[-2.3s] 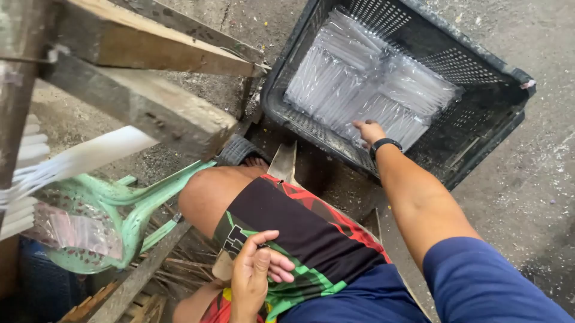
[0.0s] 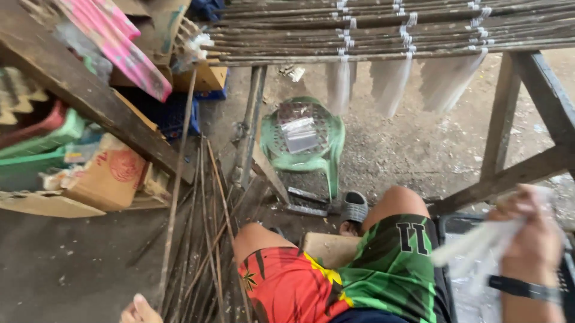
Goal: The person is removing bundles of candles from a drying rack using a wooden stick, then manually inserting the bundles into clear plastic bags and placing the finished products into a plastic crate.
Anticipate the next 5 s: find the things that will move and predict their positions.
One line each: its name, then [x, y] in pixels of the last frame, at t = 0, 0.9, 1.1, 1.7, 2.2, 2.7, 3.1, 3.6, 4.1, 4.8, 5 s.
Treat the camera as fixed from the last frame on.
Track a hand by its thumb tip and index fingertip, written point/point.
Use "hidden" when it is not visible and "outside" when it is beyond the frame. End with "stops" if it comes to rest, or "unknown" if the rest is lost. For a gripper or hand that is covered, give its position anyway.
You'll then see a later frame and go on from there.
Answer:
white candle bundle: [478, 246] [339, 200] [354, 211] [328, 208] [318, 219] [321, 229] [305, 227] [314, 231] [331, 260] [337, 270] [337, 262]
clear plastic bag: hidden [291, 128] [295, 134] [312, 149] [340, 206] [359, 227] [353, 230] [354, 236] [365, 230] [373, 207] [361, 220]
left hand: [138, 297]/[138, 304] [338, 204]/[336, 205] [340, 220]/[337, 217] [327, 210]/[326, 213] [331, 217]/[329, 219] [342, 232]/[336, 231] [328, 229]/[323, 224] [335, 239]/[332, 236] [351, 269]/[354, 271] [352, 269]/[357, 270] [342, 250]/[353, 253]
right hand: [530, 193]/[524, 192] [322, 147]/[322, 148] [314, 146]/[322, 147] [333, 147]/[334, 145] [357, 210]/[355, 209] [388, 216]/[369, 221] [366, 242]/[368, 247] [363, 245]/[370, 247] [369, 227]/[370, 226] [359, 242]/[351, 234] [359, 240]/[348, 235]

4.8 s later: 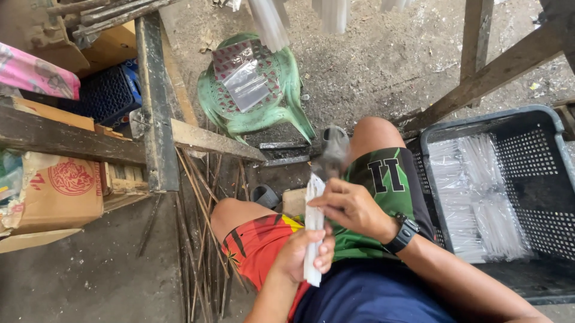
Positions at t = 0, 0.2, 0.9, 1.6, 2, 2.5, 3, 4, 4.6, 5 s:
white candle bundle: [314, 230] [317, 217] [301, 183] [385, 186] [412, 188] [529, 208] [532, 226] hidden hidden hidden
clear plastic bag: [327, 166] [324, 176] [301, 183] [382, 187] [403, 184] [536, 212] [541, 227] hidden hidden hidden
thin wooden stick: hidden hidden hidden hidden hidden hidden hidden hidden outside [359, 19]
white candle bundle: hidden hidden hidden hidden hidden hidden hidden hidden outside [254, 43]
white candle bundle: hidden hidden hidden hidden hidden hidden hidden hidden outside [342, 32]
white candle bundle: hidden hidden hidden hidden hidden hidden hidden hidden outside [435, 13]
left hand: [323, 234]/[329, 231] [314, 209]/[328, 207] [290, 192]/[306, 189] [373, 239]/[364, 236] [389, 233]/[372, 231] [412, 237]/[408, 225] [417, 226]/[409, 227] [414, 217]/[410, 225] [331, 198]/[331, 201] [318, 186]/[313, 179]
right hand: [320, 208]/[310, 202] [323, 202]/[312, 198] [332, 195]/[319, 184] [394, 178]/[376, 159] [433, 187]/[412, 166] [525, 207]/[511, 196] [531, 224]/[529, 219] [485, 206]/[485, 203] outside [334, 22]/[341, 8]

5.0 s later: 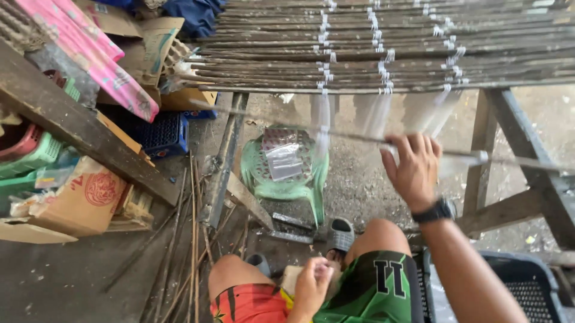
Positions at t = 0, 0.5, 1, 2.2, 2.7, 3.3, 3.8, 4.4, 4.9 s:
thin wooden stick: [386, 142] [385, 164] [372, 153] [362, 168] stops
white candle bundle: [322, 144] [325, 208] [311, 212] [307, 269] [282, 221] [294, 219] [269, 211] [272, 240] [279, 243]
clear plastic bag: hidden hidden hidden [282, 156] [282, 156] [286, 156] [300, 207] [309, 263] [316, 258]
white candle bundle: [386, 156] [389, 211] [400, 224] [386, 183] stops
white candle bundle: [454, 164] [473, 209] [488, 219] hidden [460, 192] stops
left hand: [330, 270]/[326, 262] [345, 208]/[342, 193] [323, 201]/[328, 203] [328, 272]/[326, 278] [295, 218]/[296, 226] [306, 221]/[308, 230] [281, 212]/[281, 216] [286, 244]/[283, 244] [294, 248]/[290, 249]
right hand: [382, 148]/[388, 141] [389, 184]/[397, 175] [402, 170]/[408, 165] [317, 238]/[306, 232] [301, 157]/[300, 160] [307, 156]/[308, 159] [299, 190]/[303, 198] [336, 266]/[336, 268] [349, 246]/[339, 254]

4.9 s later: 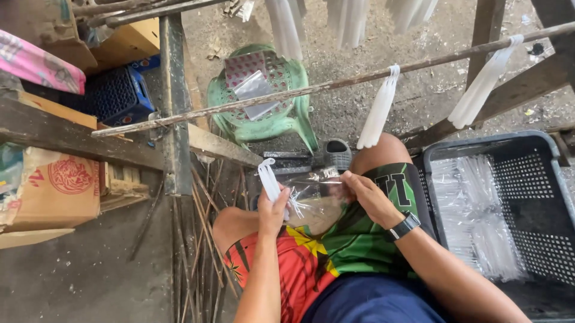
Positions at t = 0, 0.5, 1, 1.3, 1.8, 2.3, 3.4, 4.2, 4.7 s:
white candle bundle: [273, 188] [321, 191] [280, 191] [290, 199] [299, 211] [315, 232] [327, 193] [367, 198] [394, 201]
clear plastic bag: [314, 193] [335, 196] [320, 188] [325, 190] [333, 195] [325, 180] [331, 189] [367, 204] [380, 207]
left hand: [289, 189]/[285, 191] [334, 201]/[324, 197] [299, 198]/[295, 195] [309, 208]/[305, 206] [316, 214]/[313, 214] [334, 236]/[331, 234] [316, 212]/[323, 203] [343, 237]/[340, 244] [353, 234]/[343, 240]
right hand: [346, 174]/[337, 184] [330, 189]/[334, 192] [342, 190]/[344, 188] [336, 196]/[330, 192] [337, 192]/[335, 188] [314, 216]/[310, 216] [321, 244]/[317, 241] [381, 200]/[361, 178] [422, 205]/[411, 197]

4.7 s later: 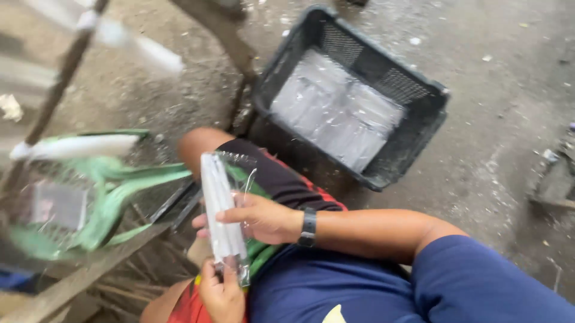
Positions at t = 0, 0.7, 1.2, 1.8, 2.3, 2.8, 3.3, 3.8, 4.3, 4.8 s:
thin wooden stick: [54, 94] [54, 94] [54, 94] [54, 94] [54, 94] [54, 94] [96, 123] [81, 111] [60, 117] [114, 107]
white candle bundle: [222, 211] [291, 144] [357, 103] [362, 146] [371, 102] hidden hidden hidden hidden hidden
clear plastic bag: [228, 215] [296, 150] [363, 103] [362, 146] [371, 102] hidden hidden hidden hidden hidden
white candle bundle: [81, 146] [81, 146] [81, 146] [81, 146] [81, 146] [81, 146] [126, 161] [82, 235] outside outside
white candle bundle: [139, 49] [139, 49] [139, 49] [139, 49] [139, 49] [139, 49] [157, 67] [140, 41] [174, 26] [178, 8]
left hand: [228, 259]/[228, 267] [286, 191]/[282, 191] [282, 192]/[276, 182] [281, 187]/[279, 181] [272, 190]/[272, 182] [244, 203]/[246, 190] [117, 153]/[101, 140] [75, 222]/[82, 219] outside outside
right hand: [217, 218]/[212, 212] [292, 140]/[277, 137] [363, 116]/[363, 113] [354, 146]/[350, 145] [384, 112]/[384, 103] [173, 123]/[155, 110] [56, 146]/[39, 137] outside/[3, 136] [8, 142]/[20, 123] [73, 143]/[68, 131]

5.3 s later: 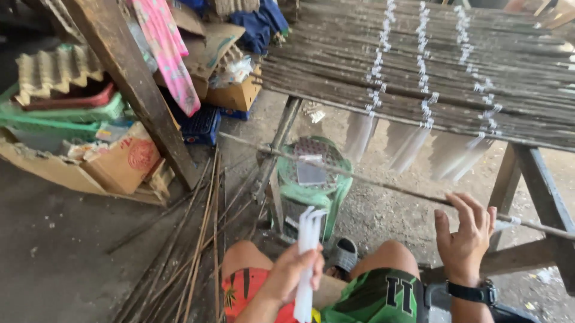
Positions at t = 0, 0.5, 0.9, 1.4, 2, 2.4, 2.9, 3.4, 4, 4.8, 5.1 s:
thin wooden stick: [395, 188] [368, 191] stops
white candle bundle: [306, 265] [332, 289] [319, 260] [308, 232] [306, 238] [309, 234] [310, 239] [304, 229] [305, 231] [306, 230] [299, 229]
white candle bundle: [503, 225] [481, 243] stops
clear plastic bag: [311, 170] [311, 170] [311, 170] [311, 170] [311, 170] [303, 164] [299, 152] [313, 160] [302, 157] [323, 144] [345, 166]
left hand: [314, 253]/[321, 253] [336, 283]/[350, 289] [327, 270]/[324, 270] [317, 226]/[315, 232] [312, 217]/[309, 228] [314, 221]/[313, 239] [315, 221]/[312, 237] [312, 222]/[309, 228] [314, 225]/[312, 230] [313, 223]/[313, 229] [308, 228]/[308, 234]
right hand: [440, 211]/[448, 196] [342, 235]/[334, 245] [365, 193]/[358, 196] [333, 176]/[333, 176] [329, 173]/[330, 176] [325, 162]/[326, 166] [324, 130]/[321, 130] [325, 158]/[324, 160] [313, 141]/[312, 144] [338, 131]/[335, 133] [359, 175]/[356, 173]

